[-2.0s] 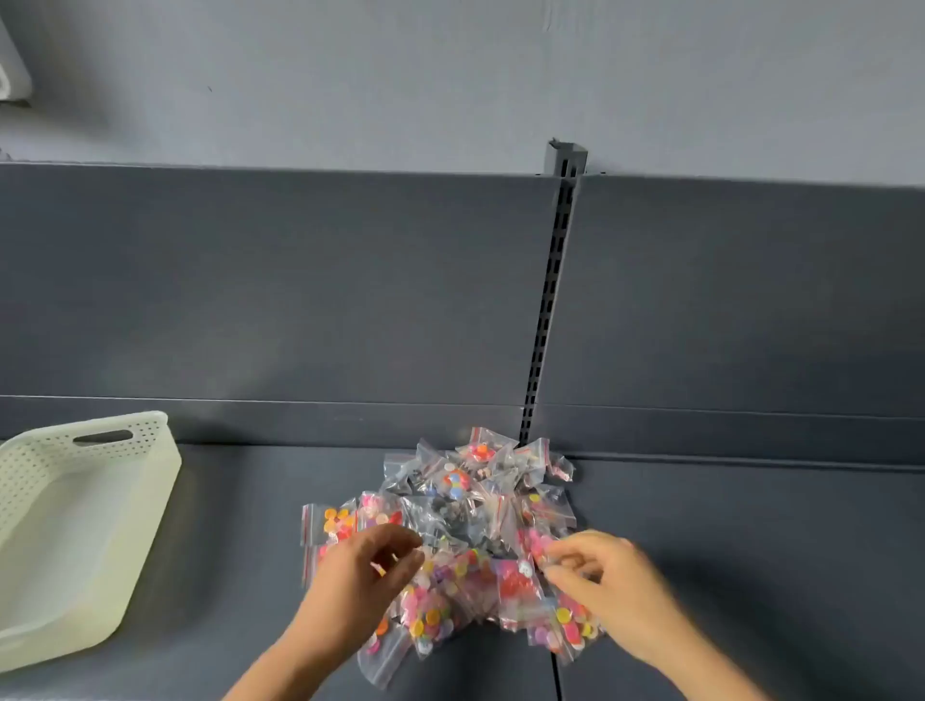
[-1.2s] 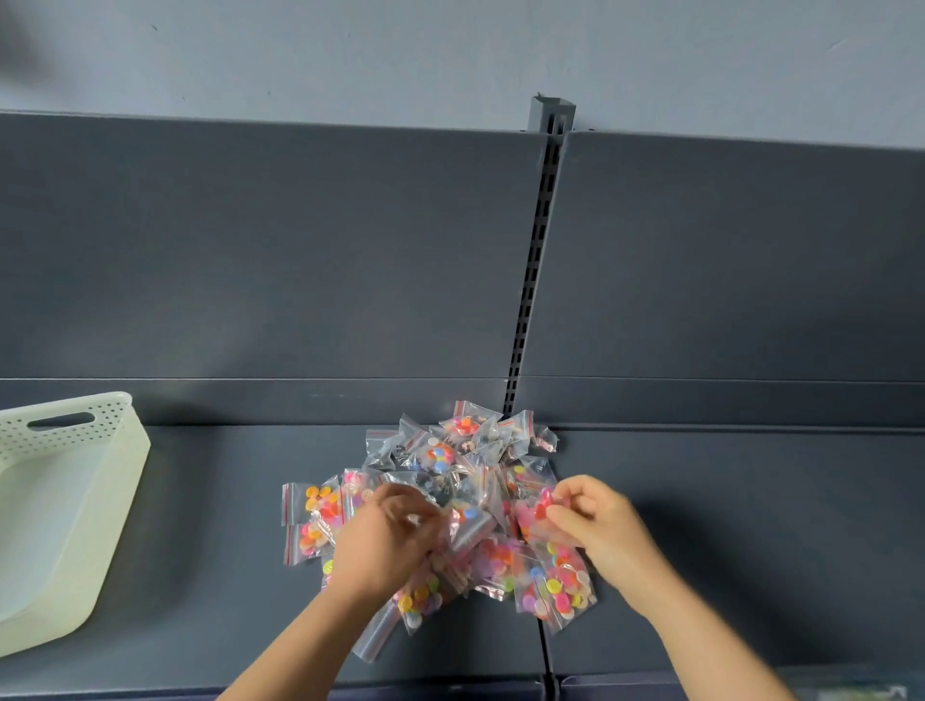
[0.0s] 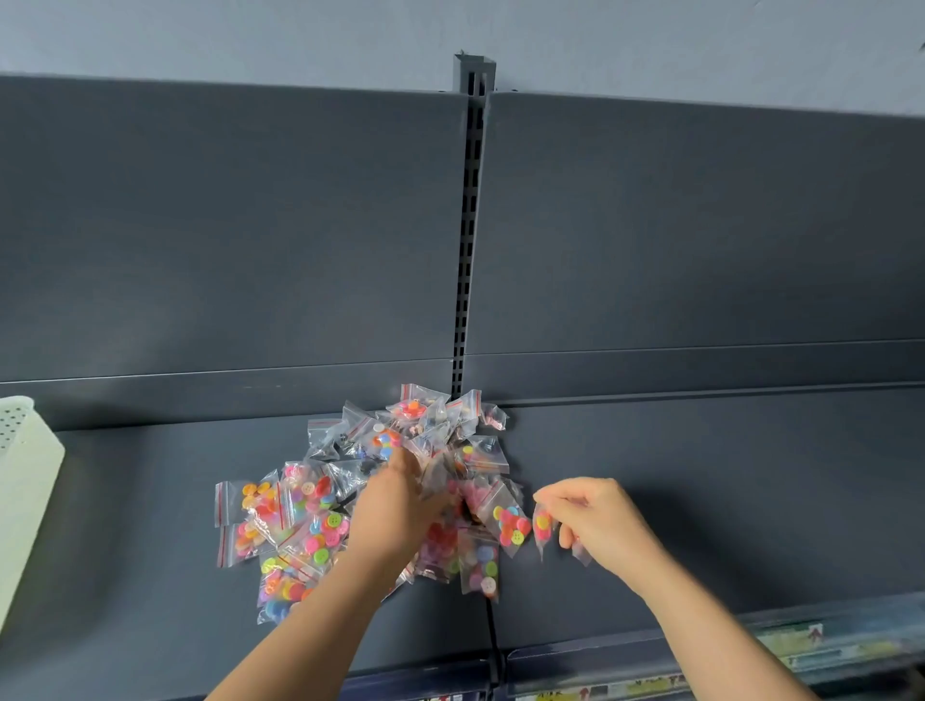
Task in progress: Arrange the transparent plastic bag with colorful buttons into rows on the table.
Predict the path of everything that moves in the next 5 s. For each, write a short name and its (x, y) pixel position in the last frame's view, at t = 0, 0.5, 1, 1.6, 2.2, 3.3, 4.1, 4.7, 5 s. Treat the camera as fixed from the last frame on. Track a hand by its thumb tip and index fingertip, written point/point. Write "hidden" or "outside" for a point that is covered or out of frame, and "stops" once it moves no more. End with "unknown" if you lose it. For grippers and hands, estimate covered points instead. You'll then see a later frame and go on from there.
clear bag of pink, purple and orange buttons: hidden (392, 447) (426, 447) (595, 432) (614, 428) (603, 419) stops
clear bag of pink, orange and yellow buttons: hidden (534, 530) (566, 497) (713, 430) (681, 415) (642, 413) (652, 409) stops
left hand: (448, 480)/(419, 472) (378, 429)/(406, 456) (453, 462)/(445, 452) (592, 430)/(588, 427) (603, 406)/(588, 394) (604, 425)/(599, 422) (709, 412)/(699, 424) (699, 403)/(702, 413) (661, 403)/(659, 402)
right hand: (552, 506)/(534, 518) (529, 493)/(526, 509) (565, 485)/(558, 493) (704, 431)/(705, 436) (673, 411)/(679, 416) (634, 415)/(627, 419) (704, 395)/(701, 394) (723, 411)/(715, 407) (701, 416)/(702, 411)

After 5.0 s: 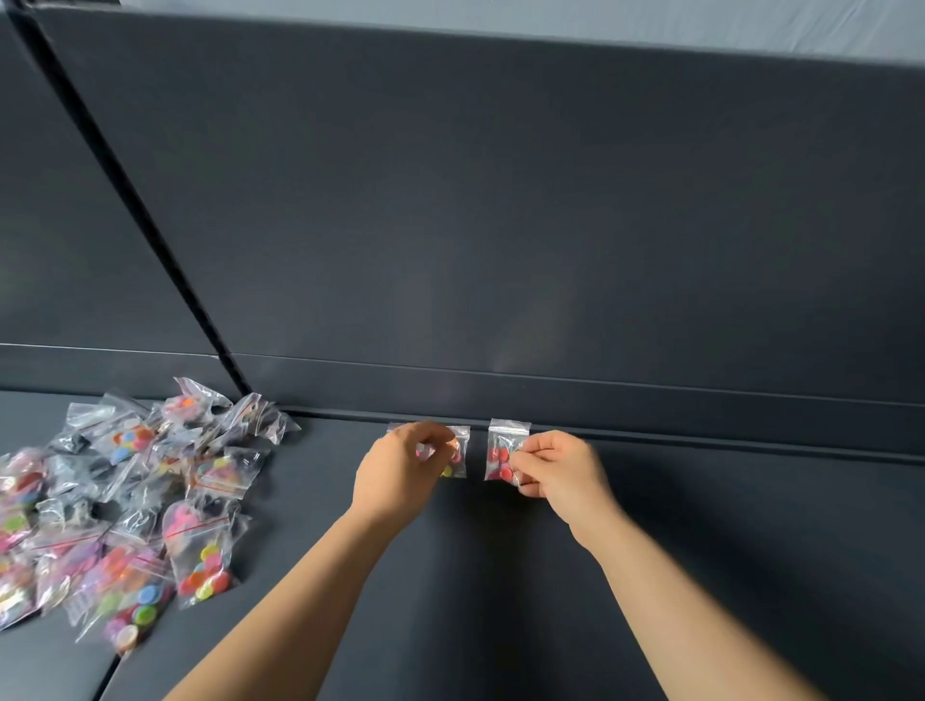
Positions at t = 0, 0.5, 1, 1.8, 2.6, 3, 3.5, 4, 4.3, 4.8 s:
clear bag of pink, yellow and white buttons: hidden hidden hidden (559, 463) (541, 454) stops
left hand: (453, 441)/(455, 439) (448, 454)/(455, 436) (432, 424)/(444, 427) (538, 471)/(541, 478) (497, 453)/(497, 437) (508, 463)/(508, 442) (520, 460)/(523, 433) (346, 489)/(345, 474) (62, 547)/(63, 533) outside
right hand: (515, 463)/(518, 457) (490, 457)/(489, 439) (493, 454)/(487, 436) (571, 447)/(568, 449) (545, 457)/(544, 459) (527, 470)/(532, 442) (539, 463)/(545, 434) (483, 457)/(480, 436) (350, 462)/(353, 438) (200, 543)/(227, 515)

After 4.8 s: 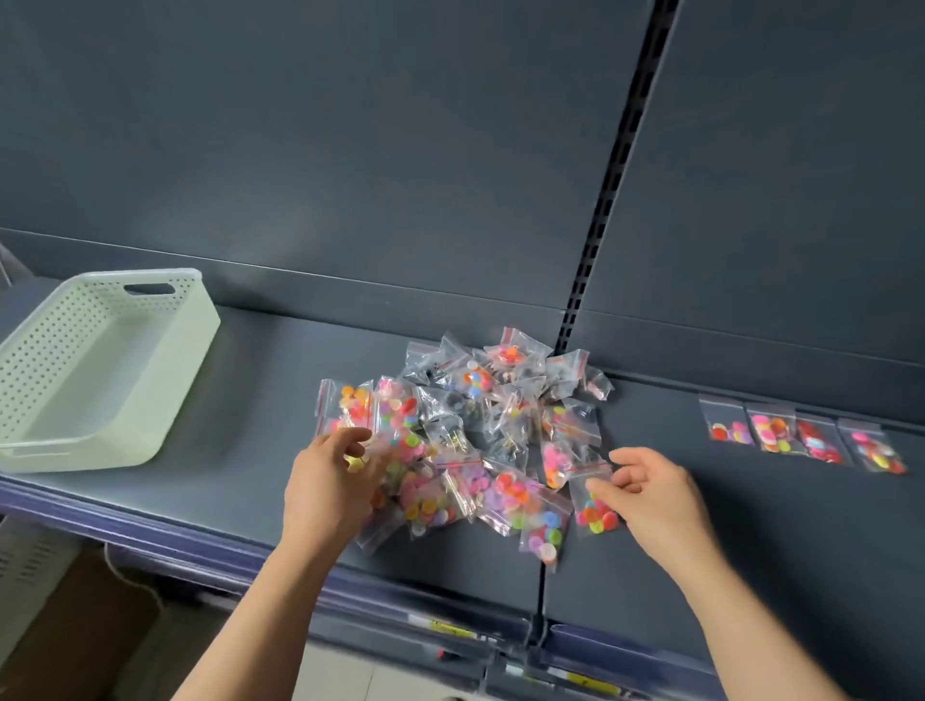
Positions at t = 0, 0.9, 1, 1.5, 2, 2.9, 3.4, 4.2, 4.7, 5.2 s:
clear bag of blue, green and white buttons: (545, 528) (545, 528) (545, 528) (544, 534) (850, 518) outside outside (923, 455) stops
clear bag of green, pink and yellow buttons: (423, 499) (442, 510) (446, 510) (428, 457) (635, 459) outside hidden hidden outside outside
clear bag of red, orange and yellow buttons: (594, 502) (599, 518) (604, 521) (741, 559) (911, 605) outside hidden hidden outside outside
left hand: (381, 447)/(373, 436) (451, 503)/(437, 501) (450, 503)/(438, 512) (419, 431)/(422, 450) (663, 429)/(667, 452) outside (906, 460)/(900, 446) (911, 473)/(915, 458) outside outside
right hand: (590, 482)/(605, 460) (588, 462)/(575, 465) (591, 463)/(581, 463) (534, 522)/(558, 524) (864, 519)/(864, 510) outside outside outside/(916, 439) outside outside

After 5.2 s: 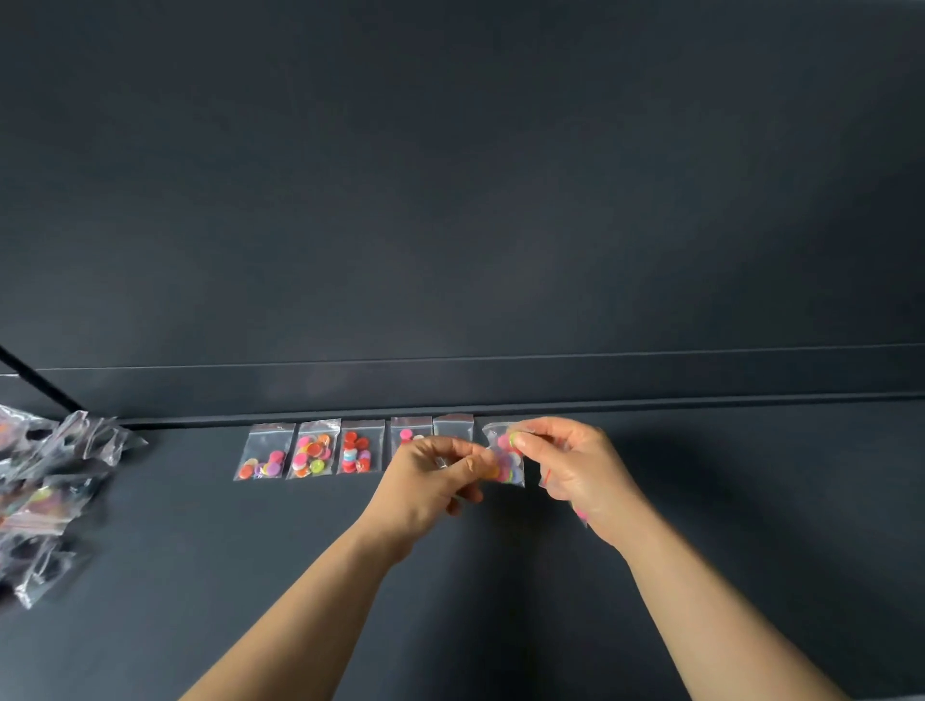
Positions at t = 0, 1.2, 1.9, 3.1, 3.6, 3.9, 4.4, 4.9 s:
clear bag of green, pink and yellow buttons: (503, 454) (498, 445) (494, 437) stops
clear bag of green, pink and red buttons: hidden hidden hidden (555, 437) (536, 442) (536, 442) (540, 435) (540, 435)
clear bag of red, orange and yellow buttons: (572, 504) hidden hidden hidden hidden hidden (512, 477) (304, 531)
left hand: (493, 454)/(496, 466) (461, 449)/(465, 431) (457, 446)/(463, 427) (515, 425)/(510, 406) (493, 451)/(492, 432) (493, 449)/(491, 426) (503, 480)/(500, 489) (276, 518)/(278, 532)
right hand: (516, 435)/(508, 434) (501, 446)/(500, 433) (492, 448)/(489, 422) (562, 441)/(574, 432) (543, 442)/(546, 433) (542, 432)/(549, 429) (515, 461)/(491, 437) (320, 527)/(330, 520)

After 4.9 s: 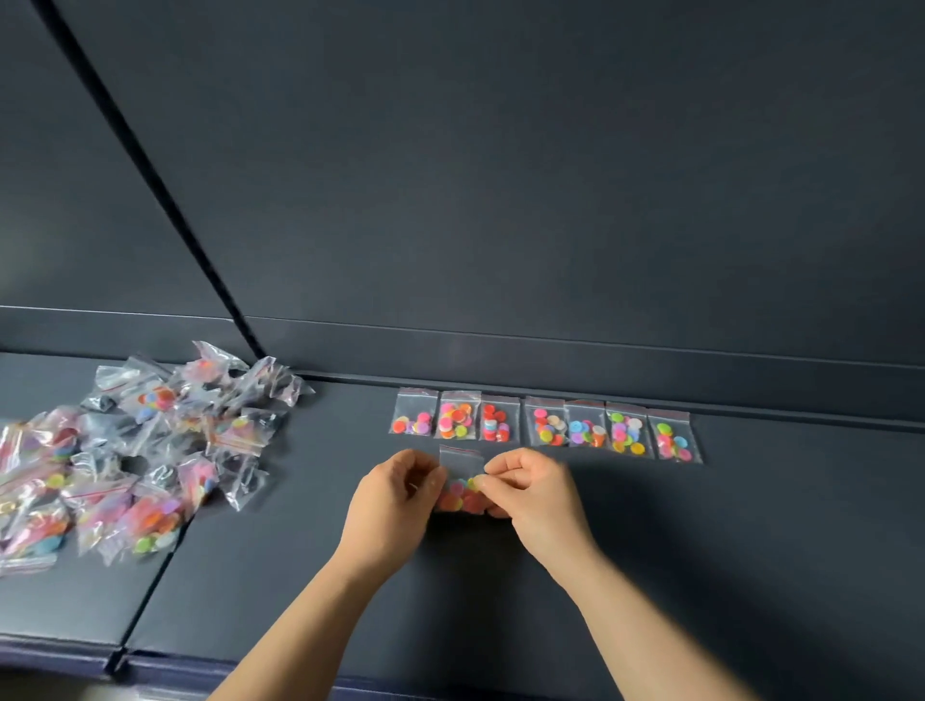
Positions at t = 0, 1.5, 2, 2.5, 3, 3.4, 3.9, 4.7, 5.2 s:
clear bag of red, orange and yellow buttons: (461, 484) (403, 468) stops
clear bag of blue, white and pink buttons: hidden outside outside outside outside outside outside (26, 474) (214, 527)
clear bag of orange, purple and blue buttons: hidden hidden hidden hidden outside outside outside outside (115, 555)
clear bag of multicolored buttons: hidden (36, 537) (36, 537) (36, 537) (36, 537) (36, 537) (37, 540) (30, 511) (252, 599)
left hand: (439, 468)/(441, 481) (158, 518)/(158, 523) outside (0, 432)/(12, 429) outside outside outside outside (133, 568)/(172, 546)
right hand: (476, 483)/(485, 478) (453, 447)/(450, 433) (213, 452)/(204, 443) (90, 443)/(96, 432) (83, 441)/(75, 429) (81, 468)/(116, 431) (11, 531)/(28, 525) (8, 482)/(6, 458) (221, 532)/(234, 519)

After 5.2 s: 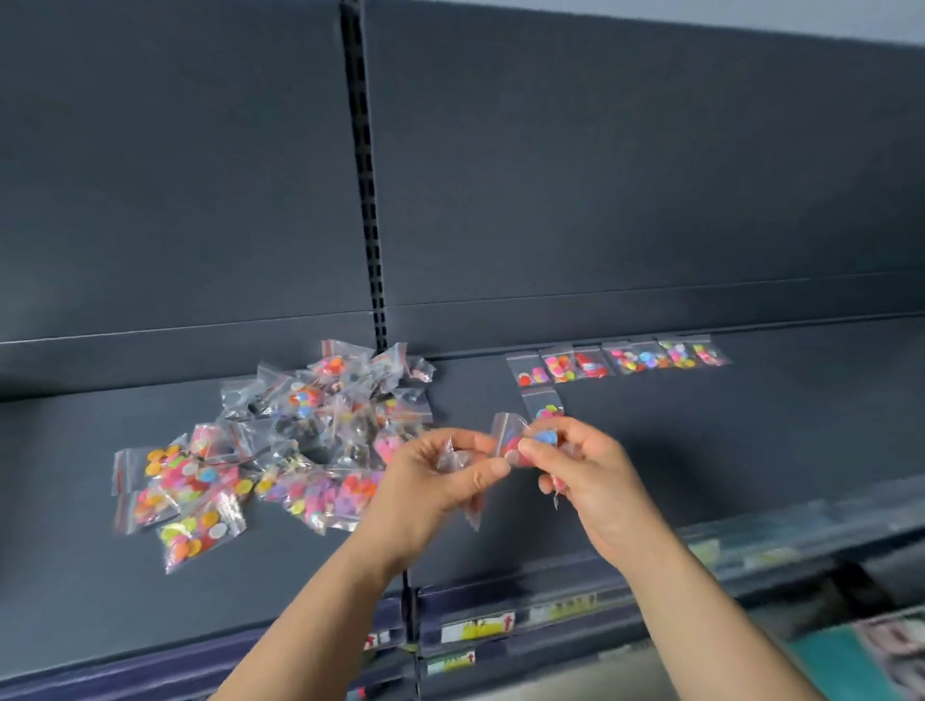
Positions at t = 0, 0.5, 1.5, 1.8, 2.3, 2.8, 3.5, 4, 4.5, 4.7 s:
clear bag of blue, white and pink buttons: (520, 438) (688, 442) (582, 407) (579, 409) stops
clear bag of orange, purple and blue buttons: (460, 474) (647, 423) hidden hidden hidden (581, 355) (654, 369) (637, 376) (628, 398) (620, 400)
clear bag of multicolored buttons: (558, 486) hidden hidden hidden hidden hidden (708, 385) (706, 403) hidden hidden
left hand: (504, 466)/(495, 459) (682, 417)/(680, 428) (558, 405)/(550, 390) (560, 405)/(545, 391) (560, 407)/(543, 392) (594, 349)/(595, 346) (654, 360)/(651, 373) (637, 372)/(629, 385) (605, 403)/(588, 390) (601, 405)/(585, 391)
right hand: (518, 445)/(518, 436) (706, 445)/(702, 446) (600, 398)/(605, 412) (600, 398)/(605, 405) (590, 397)/(600, 402) (620, 386)/(617, 381) (660, 352)/(662, 351) (654, 359)/(649, 370) (635, 395)/(638, 400) (625, 397)/(634, 396)

